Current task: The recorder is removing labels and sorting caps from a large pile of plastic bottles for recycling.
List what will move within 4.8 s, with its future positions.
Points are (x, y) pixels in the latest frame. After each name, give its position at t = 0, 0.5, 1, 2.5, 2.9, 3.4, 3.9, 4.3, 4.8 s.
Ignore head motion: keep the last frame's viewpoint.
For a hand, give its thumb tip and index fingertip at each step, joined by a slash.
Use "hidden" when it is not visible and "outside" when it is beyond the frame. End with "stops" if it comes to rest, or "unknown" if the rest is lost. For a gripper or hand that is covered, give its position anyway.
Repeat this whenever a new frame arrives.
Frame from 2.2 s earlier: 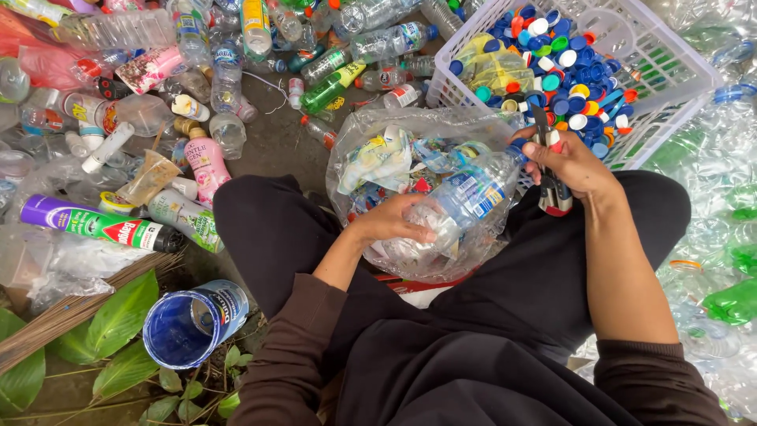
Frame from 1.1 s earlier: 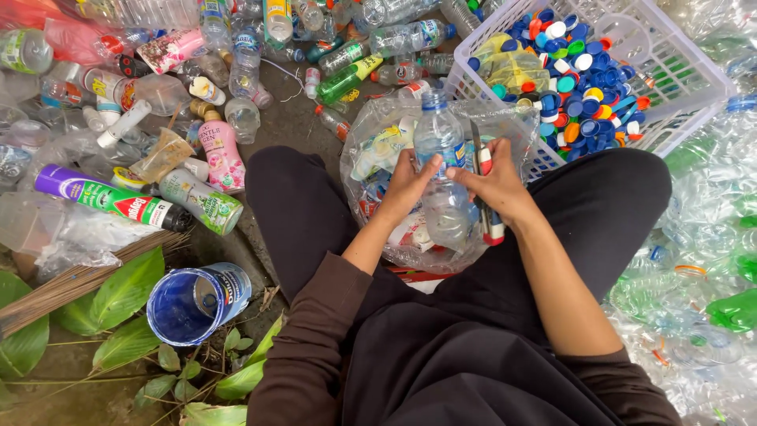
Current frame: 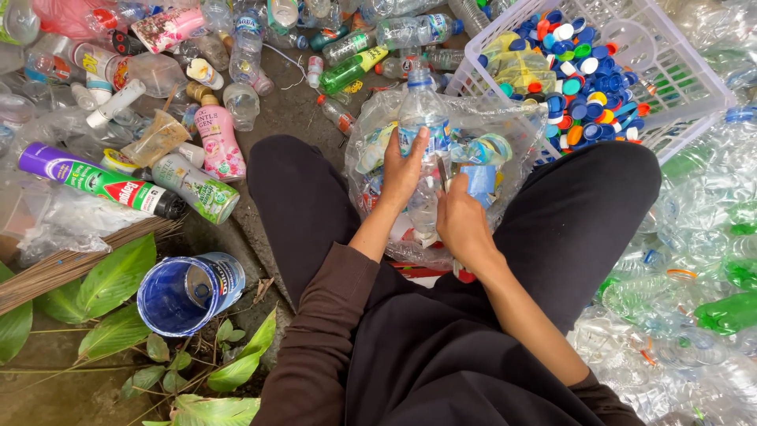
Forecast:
red, white and black utility knife: (453, 219) (467, 201) (482, 190) (506, 169) (476, 194) (493, 193) (500, 183) (493, 186) (478, 185)
clear water bottle with blue neck ring: (425, 151) (432, 155) (438, 162) (405, 144) (430, 139) (469, 126) (459, 145) (455, 160) (432, 172)
blue bottle label: (425, 138) (432, 142) (442, 150) (477, 173) (490, 157) stops
left hand: (430, 128)/(424, 130) (431, 134)/(425, 126) (429, 134)/(432, 130) (412, 134)/(396, 118) (433, 145)/(417, 131) (453, 170)/(448, 168) (447, 174)/(441, 167) (441, 177)/(426, 166) (432, 160)/(424, 153)
right hand: (440, 195)/(450, 192) (455, 170)/(463, 167) (453, 176)/(477, 170) (479, 164)/(498, 161) (442, 193)/(451, 183) (467, 171)/(478, 172) (469, 171)/(476, 166) (461, 175)/(468, 172) (444, 175)/(455, 176)

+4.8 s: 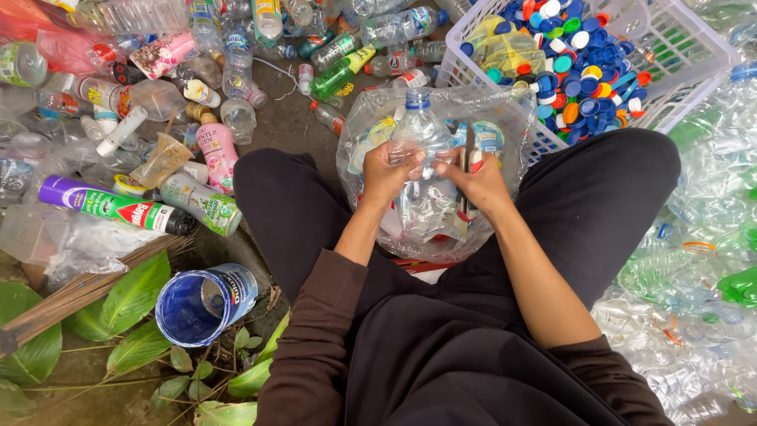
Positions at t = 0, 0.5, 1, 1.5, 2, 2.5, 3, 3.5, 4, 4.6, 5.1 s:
red, white and black utility knife: (468, 174) (470, 171) (464, 159) (475, 155) (479, 157) (474, 177) outside (668, 356) (675, 156) (559, 134) (551, 113)
clear water bottle with blue neck ring: (422, 166) (422, 175) (425, 178) (436, 156) (439, 134) (406, 95) outside hidden hidden hidden hidden
clear Aquviva water bottle: (409, 80) (409, 80) (409, 80) (409, 80) (409, 80) (409, 80) (409, 80) (409, 80) (409, 80) (409, 80) (381, 88)
white and red Aquviva label: (413, 79) (413, 79) (413, 79) (413, 79) (413, 79) (413, 79) (413, 79) (413, 79) (413, 79) (413, 79) (390, 84)
small clear bottle with red cap: (329, 117) (329, 117) (329, 117) (329, 117) (329, 117) (329, 117) (329, 117) (329, 117) (329, 117) (310, 127) (277, 146)
left hand: (422, 153)/(413, 147) (419, 139)/(412, 129) (429, 152)/(420, 144) (428, 157)/(423, 152) (426, 154)/(425, 156) (409, 127)/(410, 131) (414, 129)/(413, 115) (377, 124)/(373, 112) (308, 101)/(310, 99) (358, 140)/(341, 115) (370, 99)/(346, 100)
right hand: (433, 168)/(444, 167) (435, 172)/(444, 162) (435, 159)/(445, 157) (442, 151)/(451, 154) (445, 151)/(453, 150) (443, 168)/(452, 161) outside (721, 364)/(709, 364) (706, 97)/(695, 74) (581, 92)/(558, 87) (570, 70)/(548, 68)

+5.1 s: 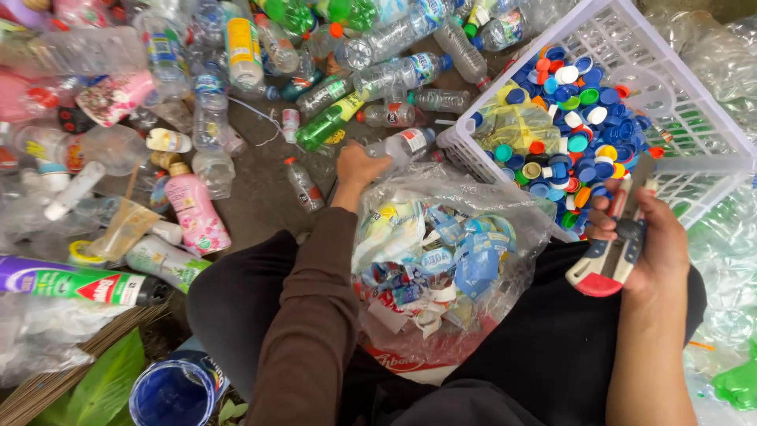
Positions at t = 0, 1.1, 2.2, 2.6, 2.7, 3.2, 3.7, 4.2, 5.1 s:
red, white and black utility knife: (615, 237) (469, 308) (445, 342) (460, 359) (450, 332) (467, 372) (459, 288) (472, 280) (481, 272)
clear Aquviva water bottle: (399, 147) (422, 263) (400, 268) (404, 265) (405, 265) (401, 267) (415, 274) (420, 267) (425, 270)
white and red Aquviva label: (409, 142) (422, 262) (401, 262) (404, 260) (405, 259) (400, 261) (415, 268) (417, 250) (467, 269)
light blue bottle cap: hidden (412, 148) (380, 154) (389, 149) (391, 150) (381, 148) (401, 153) (426, 150) (410, 160)
left hand: (387, 159)/(359, 156) (435, 287)/(412, 240) (390, 263)/(375, 232) (394, 257)/(377, 227) (395, 259)/(379, 228) (377, 258)/(374, 229) (396, 264)/(386, 231) (391, 247)/(394, 243) (443, 288)/(408, 240)
right hand: (642, 193)/(614, 183) (435, 301)/(460, 276) (432, 332)/(441, 320) (445, 338)/(455, 328) (438, 318)/(446, 305) (449, 362)/(457, 342) (415, 309)/(444, 268) (449, 274)/(453, 281) (458, 269)/(463, 283)

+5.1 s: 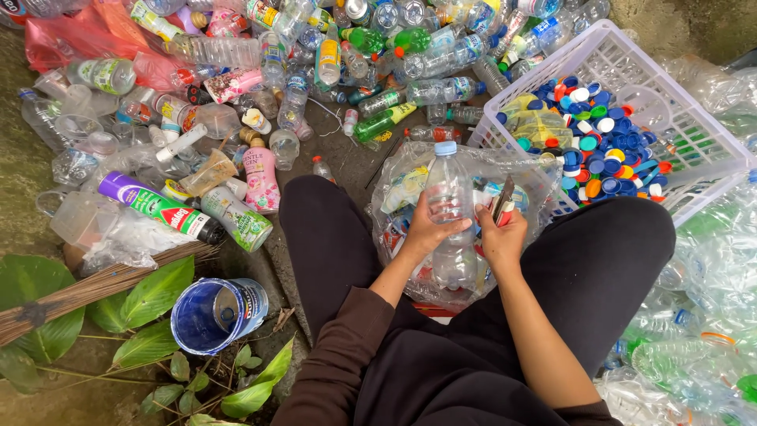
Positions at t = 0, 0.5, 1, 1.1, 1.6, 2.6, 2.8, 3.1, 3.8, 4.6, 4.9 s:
red, white and black utility knife: (499, 211) (535, 206) (495, 227) (500, 221) (494, 226) (516, 150) (532, 153) (548, 169) (554, 206) (494, 218) (512, 213)
clear Aquviva water bottle: (451, 217) (446, 222) (450, 227) (449, 223) (424, 203) (460, 228) (462, 237) (465, 248) (467, 219) (456, 247) (463, 234)
white and red Aquviva label: (487, 213) (517, 192) (487, 235) (487, 226) (470, 199) (472, 192) (472, 190) (472, 187) hidden hidden hidden
light blue bottle cap: (446, 148) (445, 150) (464, 155) (453, 153) (410, 135) (494, 165) (504, 169) (515, 179) hidden hidden hidden
left hand: (466, 225)/(440, 190) (456, 229)/(445, 189) (460, 233)/(457, 194) (463, 232)/(451, 193) (439, 196)/(407, 176) (472, 239)/(471, 196) (463, 237)/(480, 213) (455, 229)/(490, 229) (475, 217)/(465, 194) (466, 212)/(457, 202) (472, 215)/(459, 200)
right hand: (480, 208)/(483, 219) (519, 193)/(523, 199) (478, 228)/(481, 224) (482, 219)/(489, 223) (476, 225)/(481, 235) (494, 172)/(522, 178) (511, 178)/(529, 182) (527, 186)/(514, 168) (526, 184)/(535, 174) (465, 237)/(474, 223) (476, 213)/(487, 214)

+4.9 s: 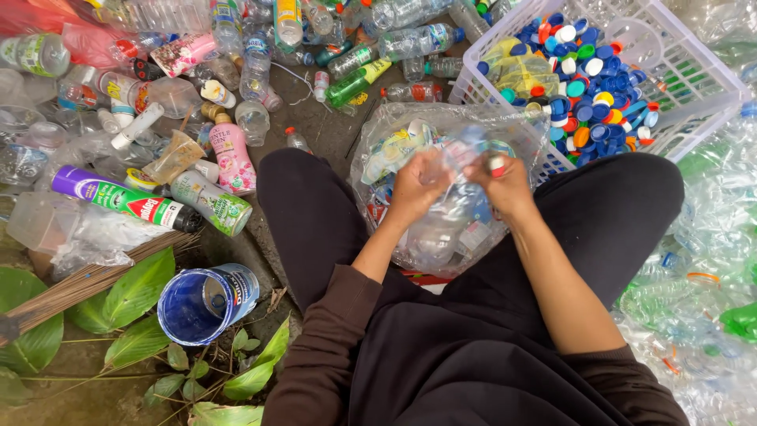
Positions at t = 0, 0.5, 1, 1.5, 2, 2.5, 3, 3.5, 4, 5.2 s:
red, white and black utility knife: (497, 168) (495, 173) (489, 173) (488, 173) (477, 185) (486, 176) (475, 181) (448, 188) (475, 171) outside
clear Aquviva water bottle: (447, 195) (453, 174) (448, 163) (449, 134) (437, 133) (446, 128) (439, 140) (436, 133) (434, 135) hidden
left hand: (454, 174)/(440, 160) (460, 180)/(445, 162) (448, 170)/(434, 154) (453, 176)/(437, 158) (431, 162)/(430, 168) (467, 185)/(442, 167) (426, 164)/(416, 168) (415, 156)/(409, 180) (447, 185)/(417, 156) (367, 114)/(357, 105)
right hand: (459, 171)/(470, 172) (466, 170)/(478, 171) (456, 176)/(465, 176) (456, 170)/(467, 174) (442, 197)/(453, 184) (460, 165)/(468, 171) (435, 197)/(452, 164) (432, 186)/(449, 180) (449, 178)/(453, 161) outside

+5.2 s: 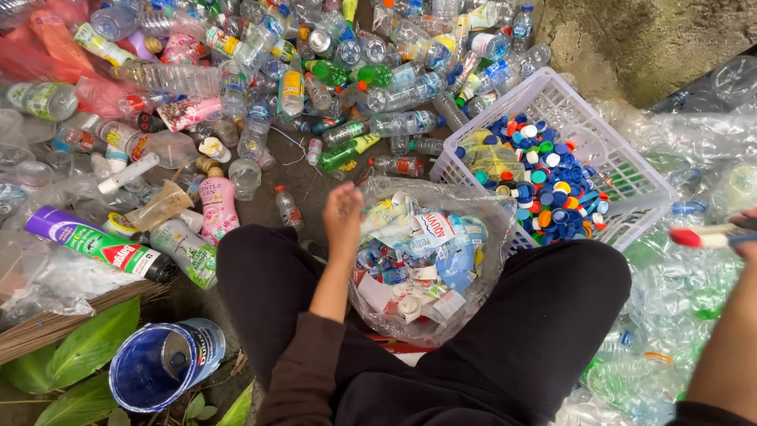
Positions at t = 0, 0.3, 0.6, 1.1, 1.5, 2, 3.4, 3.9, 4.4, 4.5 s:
red, white and black utility knife: (721, 237) (585, 216) (516, 204) (500, 194) (498, 182) (492, 194) (450, 278) (445, 280) (438, 273) (439, 277)
yellow-labelled bottle with green cap: (291, 89) (291, 89) (291, 89) (291, 89) (285, 94) (324, 100) (409, 244) (408, 249) (405, 240) (401, 239)
left hand: (363, 195)/(354, 185) (321, 149)/(317, 143) (297, 184)/(292, 185) (307, 139)/(292, 128) (294, 116)/(277, 125) (347, 131)/(341, 127) (400, 260)/(393, 236) (396, 254)/(405, 244) (400, 254)/(399, 242) (400, 255)/(398, 241)
right hand: outside (595, 195)/(596, 192) (528, 180)/(513, 183) (509, 178)/(500, 170) (504, 168)/(498, 163) (498, 175)/(484, 171) (430, 266)/(434, 259) (423, 266)/(428, 271) (414, 269)/(424, 269) (415, 273)/(423, 267)

